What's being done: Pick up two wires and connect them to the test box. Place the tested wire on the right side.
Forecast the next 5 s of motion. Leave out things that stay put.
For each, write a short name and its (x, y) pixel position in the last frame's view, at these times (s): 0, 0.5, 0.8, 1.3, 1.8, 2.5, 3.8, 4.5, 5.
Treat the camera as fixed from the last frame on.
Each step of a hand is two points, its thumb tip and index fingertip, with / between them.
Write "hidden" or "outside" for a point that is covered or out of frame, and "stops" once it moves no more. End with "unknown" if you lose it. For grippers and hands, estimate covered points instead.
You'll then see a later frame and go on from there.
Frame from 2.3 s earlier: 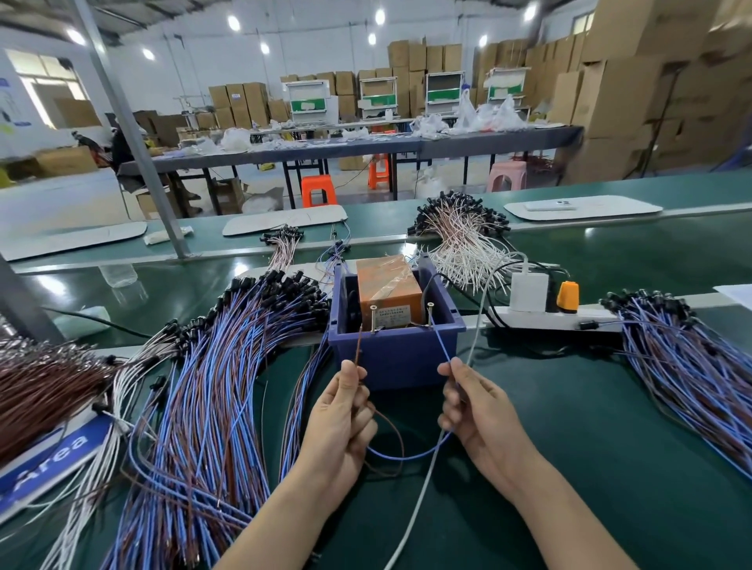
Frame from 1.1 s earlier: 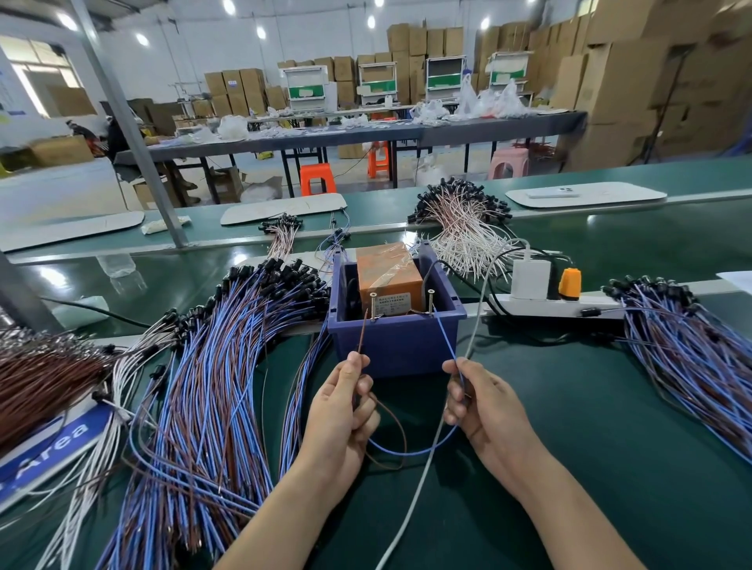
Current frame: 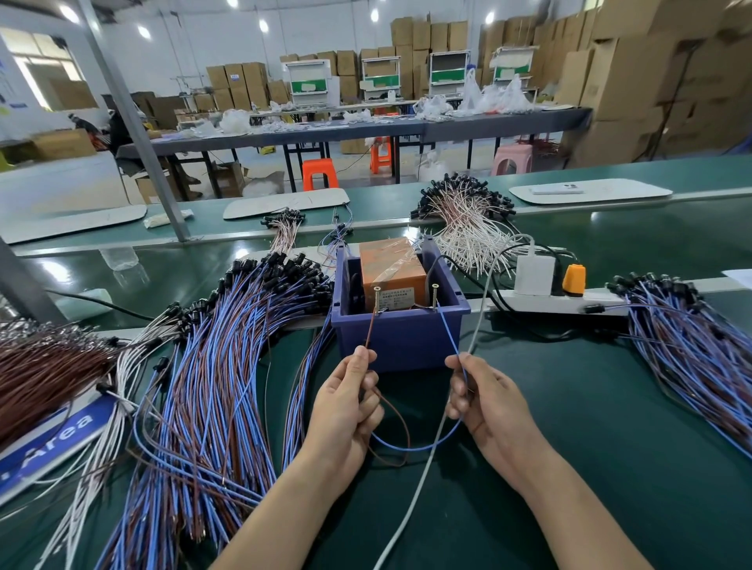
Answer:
blue and brown wire pair with small bulb: (403, 449) (403, 450) (402, 450) (402, 450) (410, 459) (609, 289) outside hidden hidden
left hand: (364, 349)/(376, 358) (368, 351)/(371, 361) (368, 351)/(372, 360) (366, 350)/(374, 356) (387, 367)/(404, 367) (657, 219)/(687, 177) (706, 293)/(727, 299) (374, 344)/(367, 377) (241, 291)/(239, 297)
right hand: (457, 355)/(440, 363) (456, 355)/(438, 366) (457, 356)/(439, 366) (457, 357)/(439, 365) (460, 360)/(442, 369) (516, 397)/(499, 393) outside (433, 381)/(421, 368) (425, 383)/(416, 370)

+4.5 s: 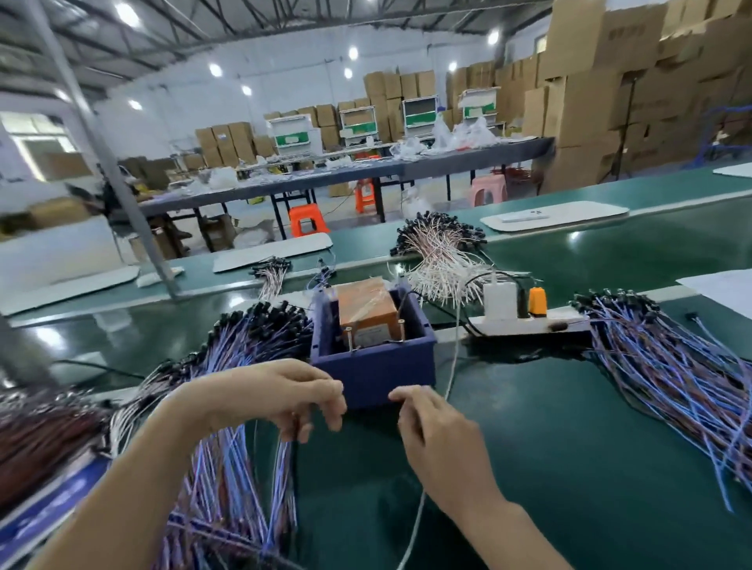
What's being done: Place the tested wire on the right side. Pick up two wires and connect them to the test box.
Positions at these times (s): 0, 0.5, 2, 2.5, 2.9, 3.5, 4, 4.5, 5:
blue and brown wire pair with small bulb: hidden hidden (315, 329) (368, 418) (373, 477) (380, 489) (379, 492) (375, 491) (358, 476)
left hand: (343, 382)/(340, 414) (224, 344)/(224, 349) (277, 306)/(324, 303) (318, 381)/(331, 379) (362, 414)/(364, 406) (378, 408)/(392, 416) (386, 409)/(395, 417) (374, 405)/(380, 420) (353, 393)/(359, 402)
right hand: (404, 411)/(391, 400) (399, 414)/(389, 402) (393, 407)/(377, 383) (432, 380)/(418, 374) (427, 384)/(400, 383) (385, 421)/(392, 420) (382, 420)/(389, 419) (396, 403)/(393, 405) (422, 386)/(405, 382)

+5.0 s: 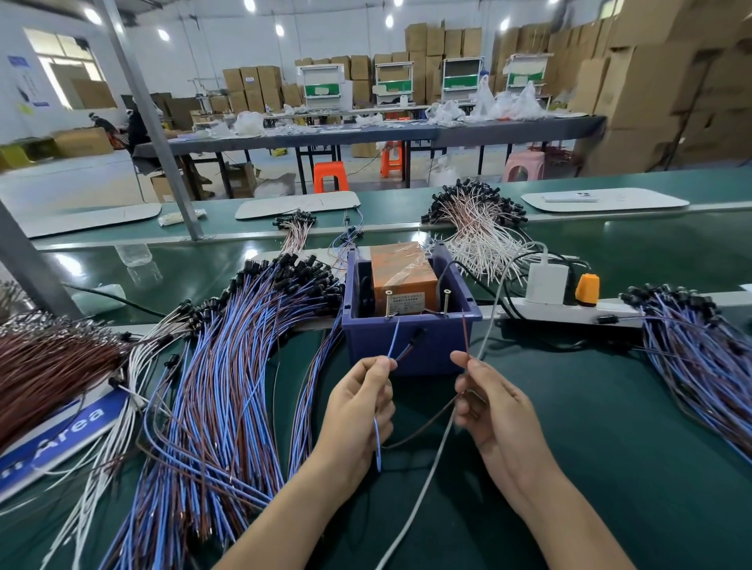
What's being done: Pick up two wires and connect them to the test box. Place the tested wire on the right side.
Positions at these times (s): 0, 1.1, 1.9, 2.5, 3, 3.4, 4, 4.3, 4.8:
blue and brown wire pair with small bulb: (388, 447) (379, 442) (380, 444) (380, 444) (380, 445) (391, 474) (420, 463) (471, 449) (474, 387)
left hand: (390, 361)/(395, 371) (378, 350)/(392, 355) (381, 352)/(392, 356) (381, 352)/(391, 356) (385, 354)/(395, 358) (423, 375)/(433, 387) (410, 384)/(434, 377) (417, 398)/(431, 400) (410, 371)/(435, 371)
right hand: (464, 364)/(445, 357) (451, 356)/(435, 349) (453, 356)/(435, 350) (450, 356)/(435, 351) (453, 360)/(434, 352) (441, 376)/(421, 366) (490, 356)/(472, 357) (574, 359)/(564, 354) (607, 372)/(596, 364)

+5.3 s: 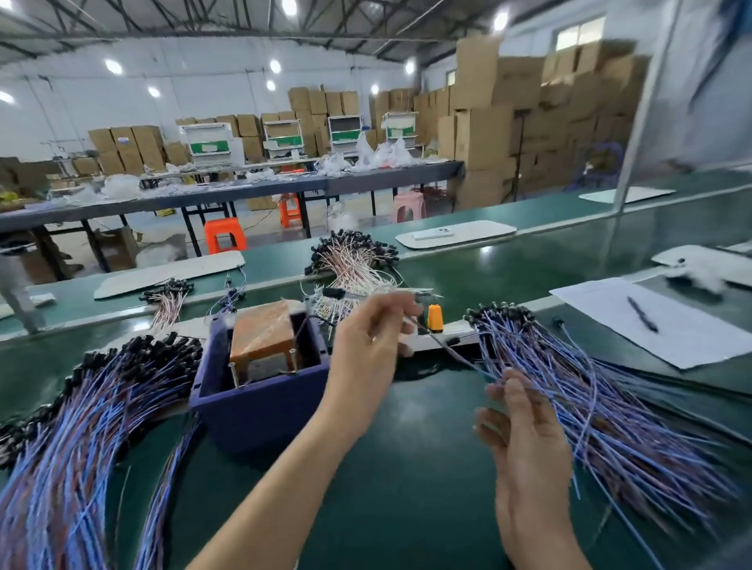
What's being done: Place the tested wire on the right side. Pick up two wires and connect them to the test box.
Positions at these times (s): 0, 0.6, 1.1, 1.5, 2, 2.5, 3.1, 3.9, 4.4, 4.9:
blue and brown wire pair with small bulb: hidden hidden hidden hidden hidden (31, 252) (234, 409) (286, 401) (311, 456) (311, 504)
left hand: (394, 312)/(419, 305) (411, 409)/(428, 409) (146, 413)/(158, 421) (77, 405)/(81, 415) (55, 402)/(62, 398) outside (156, 375)/(151, 364) (230, 418)/(227, 400) (263, 426)/(283, 406) (292, 452)/(293, 457)
right hand: (514, 381)/(500, 373) (409, 437)/(393, 436) (290, 454)/(277, 455) (295, 455)/(282, 459) (299, 451)/(284, 457) (305, 452)/(282, 456) (306, 445)/(280, 434) (335, 422)/(312, 398) (355, 412)/(340, 394) (339, 430)/(331, 383)

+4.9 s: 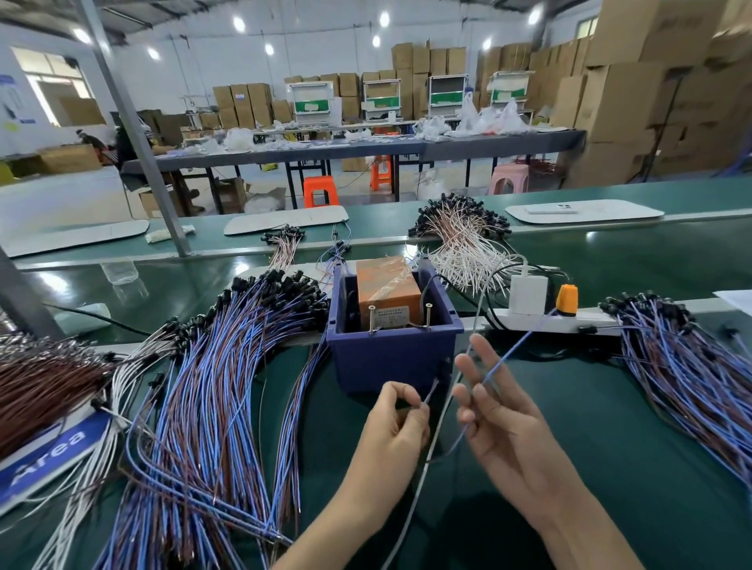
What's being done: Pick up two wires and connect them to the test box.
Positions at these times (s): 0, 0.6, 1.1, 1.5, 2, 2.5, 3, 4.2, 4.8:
blue and brown wire pair with small bulb: (437, 458) (429, 484) (425, 476) (412, 461) (408, 462) (401, 439) (396, 441) stops
left hand: (418, 404)/(420, 409) (427, 400)/(446, 422) (406, 393)/(416, 411) (397, 394)/(398, 404) (400, 401)/(410, 404) (372, 370)/(397, 372) (362, 374)/(353, 407) (351, 357)/(373, 376) (354, 356)/(376, 376)
right hand: (471, 394)/(467, 345) (440, 409)/(427, 365) (449, 397)/(426, 373) (477, 369)/(442, 371) (465, 380)/(446, 361) (474, 377)/(459, 373) (466, 378)/(451, 372) (454, 386)/(440, 382) (453, 385)/(438, 382)

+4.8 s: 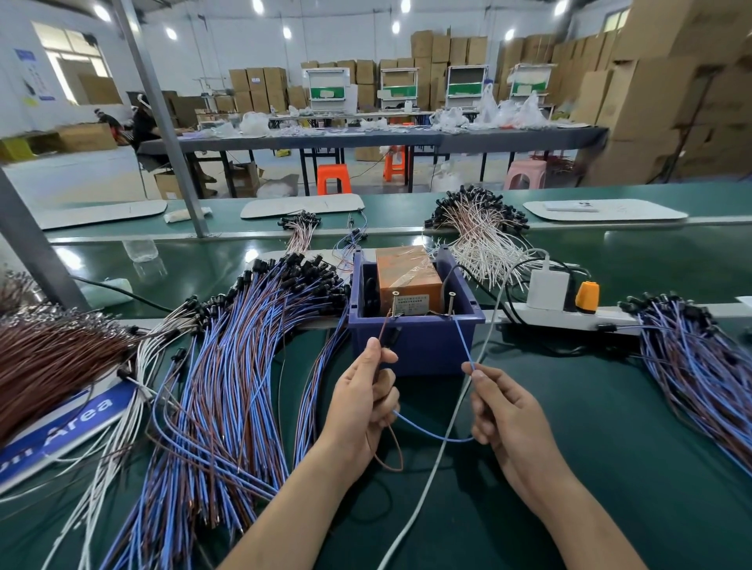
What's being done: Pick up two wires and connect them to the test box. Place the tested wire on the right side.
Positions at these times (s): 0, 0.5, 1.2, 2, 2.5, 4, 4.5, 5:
blue and brown wire pair with small bulb: (411, 425) (411, 426) (411, 427) (412, 427) (433, 464) (545, 404) outside hidden
left hand: (376, 340)/(397, 361) (377, 342)/(399, 362) (379, 342)/(399, 363) (379, 341)/(399, 366) (435, 382)/(453, 397) (481, 354)/(508, 342) (661, 269)/(706, 252) (622, 332)/(642, 338)
right hand: (471, 374)/(457, 370) (471, 375)/(457, 370) (471, 376)/(456, 371) (470, 375)/(457, 372) (458, 381)/(443, 378) (691, 414)/(664, 413) outside (606, 429)/(597, 406)

